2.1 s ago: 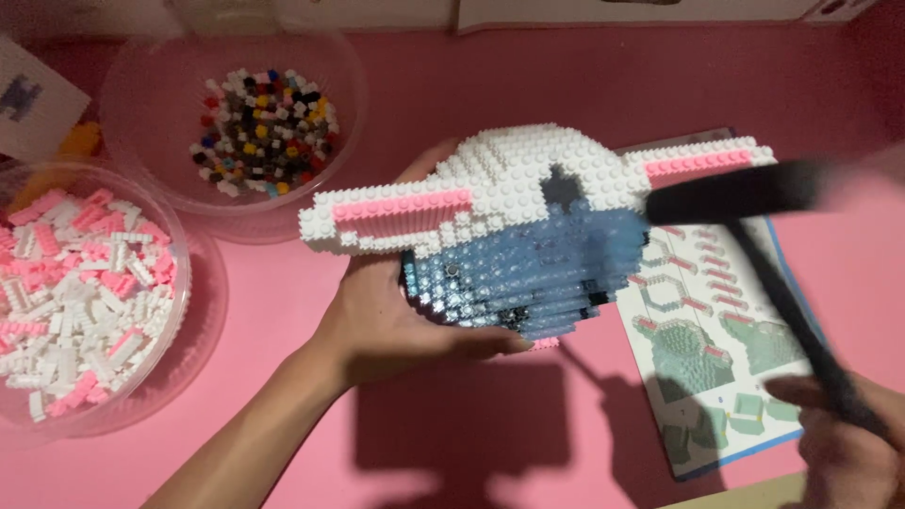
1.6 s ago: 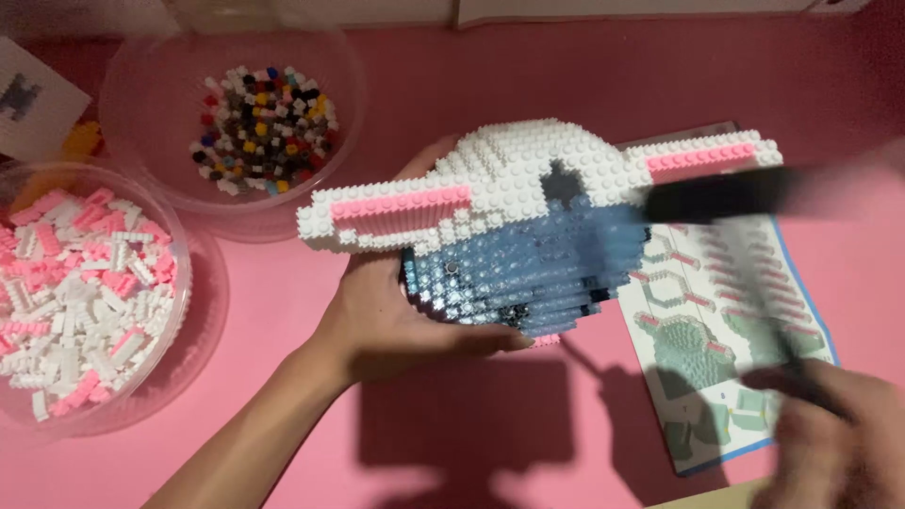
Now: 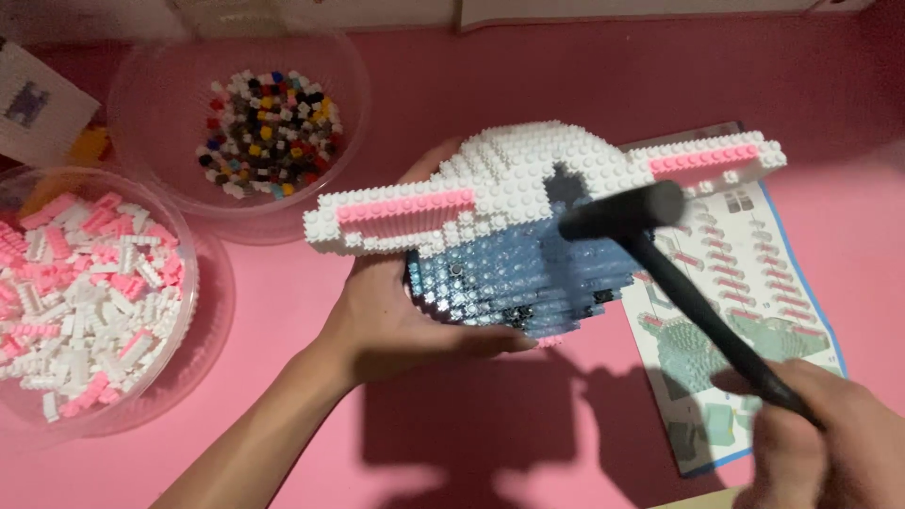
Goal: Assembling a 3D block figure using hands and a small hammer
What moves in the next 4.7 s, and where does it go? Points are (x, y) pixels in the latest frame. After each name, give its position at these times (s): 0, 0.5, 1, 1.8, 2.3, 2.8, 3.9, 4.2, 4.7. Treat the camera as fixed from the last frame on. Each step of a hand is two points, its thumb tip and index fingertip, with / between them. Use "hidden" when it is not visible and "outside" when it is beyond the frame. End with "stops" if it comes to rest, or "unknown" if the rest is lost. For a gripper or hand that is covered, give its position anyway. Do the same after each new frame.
blue and white block figure head with pink ears: (529, 233) (524, 236) (533, 229) (517, 247) (514, 263) (516, 260) (516, 256) (530, 271) (538, 287)
small black hammer: (686, 294) (708, 294) (889, 276) (745, 305) (741, 357) stops
left hand: (516, 344)/(456, 143) (512, 342)/(464, 193) (514, 341)/(472, 196) (483, 348)/(456, 156) (460, 363)/(465, 287) (467, 356)/(463, 246) (477, 351)/(424, 211) (560, 419)/(544, 332) (620, 361)/(545, 303)
right hand: (785, 408)/(718, 380) (781, 411)/(720, 388) (812, 408)/(742, 381) (789, 375)/(785, 363) (598, 230)/(581, 248) (512, 245)/(701, 281) (534, 175)/(685, 273) (496, 159)/(721, 290) (407, 167)/(611, 302)

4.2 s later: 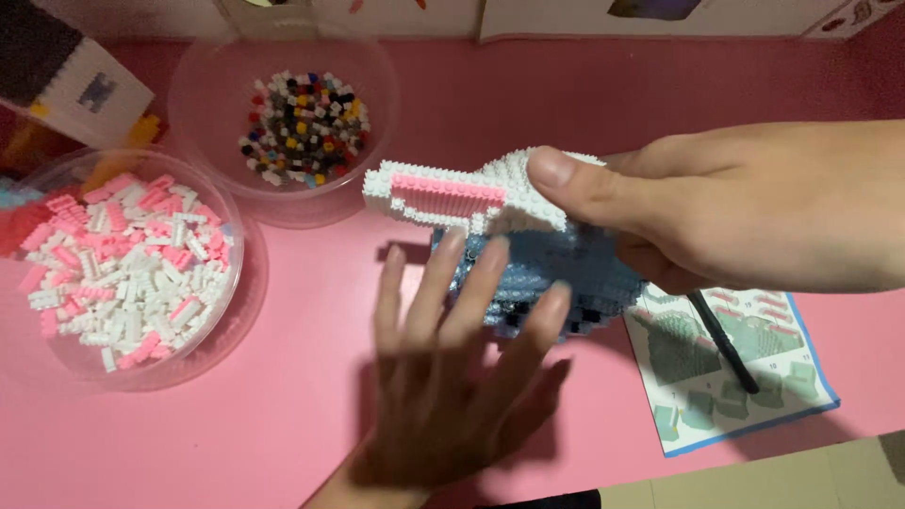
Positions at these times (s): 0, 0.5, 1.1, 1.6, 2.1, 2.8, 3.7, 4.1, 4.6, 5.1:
blue and white block figure head with pink ears: (540, 243) (546, 257) (537, 268) (531, 262) (555, 256) (573, 240) (565, 235) stops
left hand: (560, 362)/(550, 291) (610, 329)/(550, 275) (561, 330)/(551, 282) (595, 374)/(565, 261) (606, 345)/(510, 237) (618, 332)/(569, 183) (529, 270)/(553, 247) (553, 273)/(558, 244) (572, 323)/(584, 253) (578, 308)/(594, 255)
right hand: (516, 153)/(689, 260) (454, 153)/(603, 262) (470, 166)/(549, 223) (465, 139)/(502, 159) (682, 252)/(681, 235) (641, 332)/(644, 313) (608, 279)/(634, 253) (630, 283)/(630, 257) (629, 272)/(636, 265) (628, 264)/(632, 263)

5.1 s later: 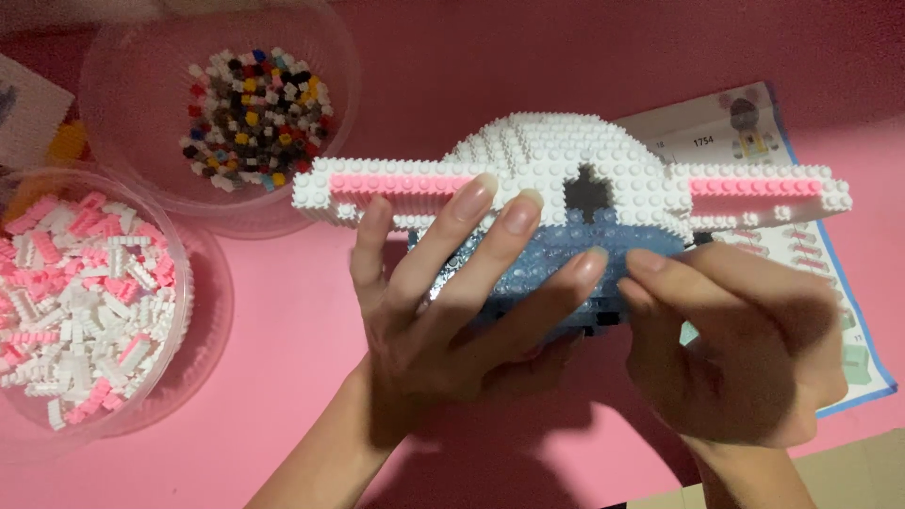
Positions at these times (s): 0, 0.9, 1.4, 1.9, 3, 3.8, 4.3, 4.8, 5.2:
blue and white block figure head with pink ears: (557, 226) (562, 231) (559, 238) (556, 235) (559, 234) (558, 241) (554, 259) stops
small black hammer: (703, 240) hidden hidden hidden hidden (748, 290) (793, 291) (756, 272) (735, 283)
left hand: (582, 330)/(599, 263) (574, 342)/(579, 253) (576, 345)/(561, 244) (560, 329)/(564, 242) (577, 339)/(572, 222) (564, 306)/(506, 222) (594, 350)/(552, 212) (589, 362)/(549, 216) (592, 353)/(550, 218)
right hand: (645, 261)/(650, 260) (647, 270)/(642, 250) (643, 270)/(639, 253) (629, 264)/(619, 258) (650, 256)/(645, 230) (793, 342)/(812, 329) (896, 386)/(858, 343) (904, 379)/(854, 332) (880, 383)/(853, 329)

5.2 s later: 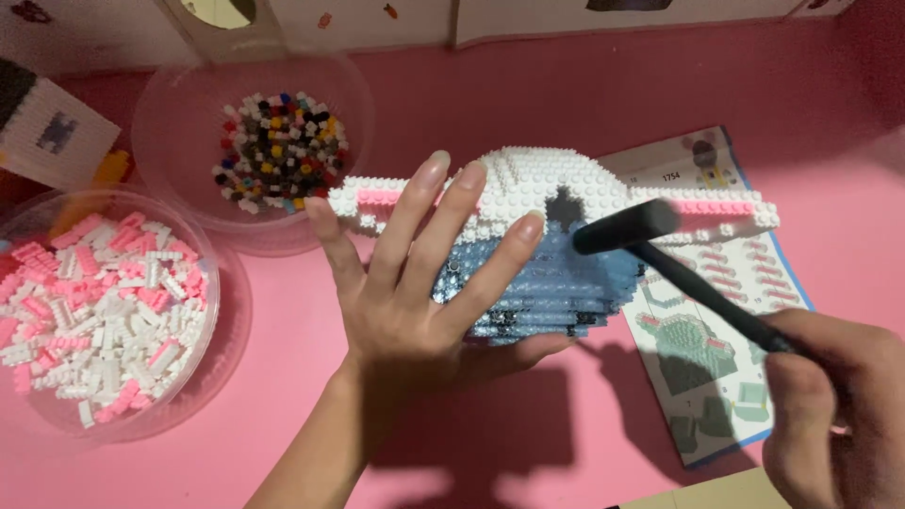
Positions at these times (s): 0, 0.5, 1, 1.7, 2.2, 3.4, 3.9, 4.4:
blue and white block figure head with pink ears: (539, 247) (534, 250) (539, 248) (539, 249) (533, 252) (580, 328) (572, 339) (559, 304)
small black hammer: (700, 288) (737, 289) (730, 287) (720, 284) hidden (785, 323) (785, 323) hidden
left hand: (577, 336)/(539, 224) (575, 342)/(538, 223) (576, 341)/(540, 224) (531, 218)/(530, 223) (407, 258)/(313, 198) (601, 365)/(562, 315) (583, 388)/(527, 360) (559, 400)/(473, 215)

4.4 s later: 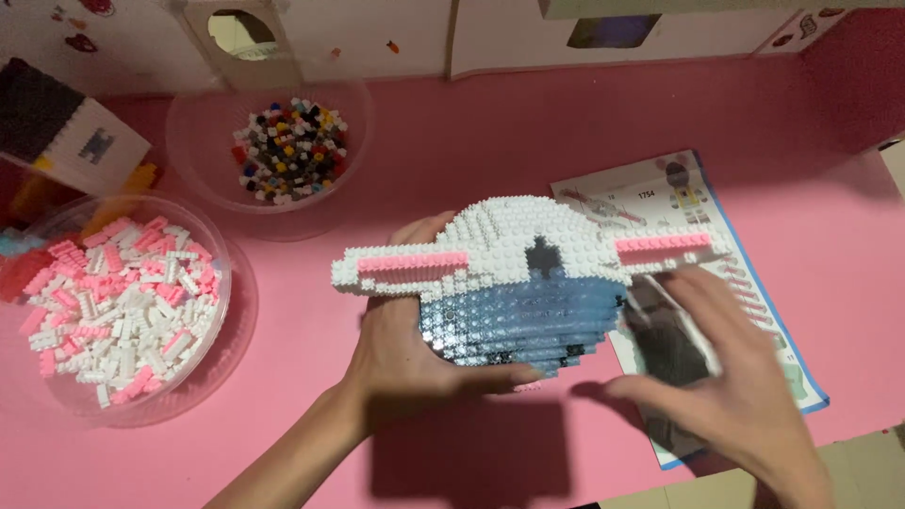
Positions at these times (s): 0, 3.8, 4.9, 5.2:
blue and white block figure head with pink ears: (523, 290) (486, 224) stops
left hand: (524, 375)/(455, 217) (520, 310)/(478, 206) (513, 318)/(467, 190) (516, 314)/(452, 183)
right hand: (606, 376)/(644, 304) (779, 390)/(733, 378) (776, 388)/(723, 379) (789, 392)/(733, 379)

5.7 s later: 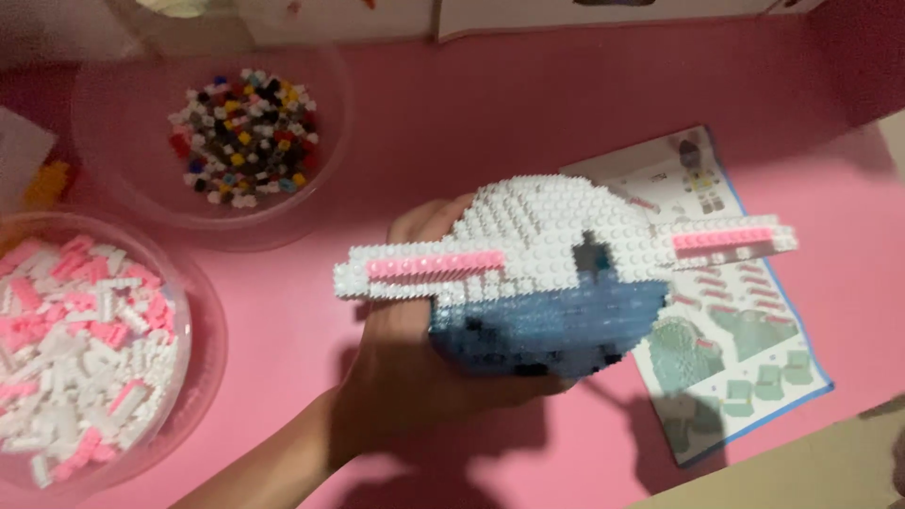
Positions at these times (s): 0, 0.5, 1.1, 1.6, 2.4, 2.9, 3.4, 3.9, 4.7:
blue and white block figure head with pink ears: (547, 280) (550, 294) (569, 353) (571, 368) (559, 357) (536, 340) (500, 298) (496, 316) (511, 340)
small black hammer: (793, 307) (822, 280) (748, 320) (838, 361) stops
left hand: (574, 366)/(506, 235) (559, 389)/(510, 313) (582, 393)/(536, 337) (593, 432)/(528, 337) (556, 402)/(512, 334) (512, 368)/(483, 285) (485, 347)/(444, 297) (460, 330)/(450, 279) (469, 337)/(475, 282)
right hand: (883, 391)/(831, 380) (840, 339)/(795, 346) (750, 328)/(764, 324) (809, 339)/(811, 339) (685, 321)/(703, 256) (674, 307)/(672, 227) (652, 281)/(693, 194) (720, 262)/(751, 195) (768, 294)/(752, 235)

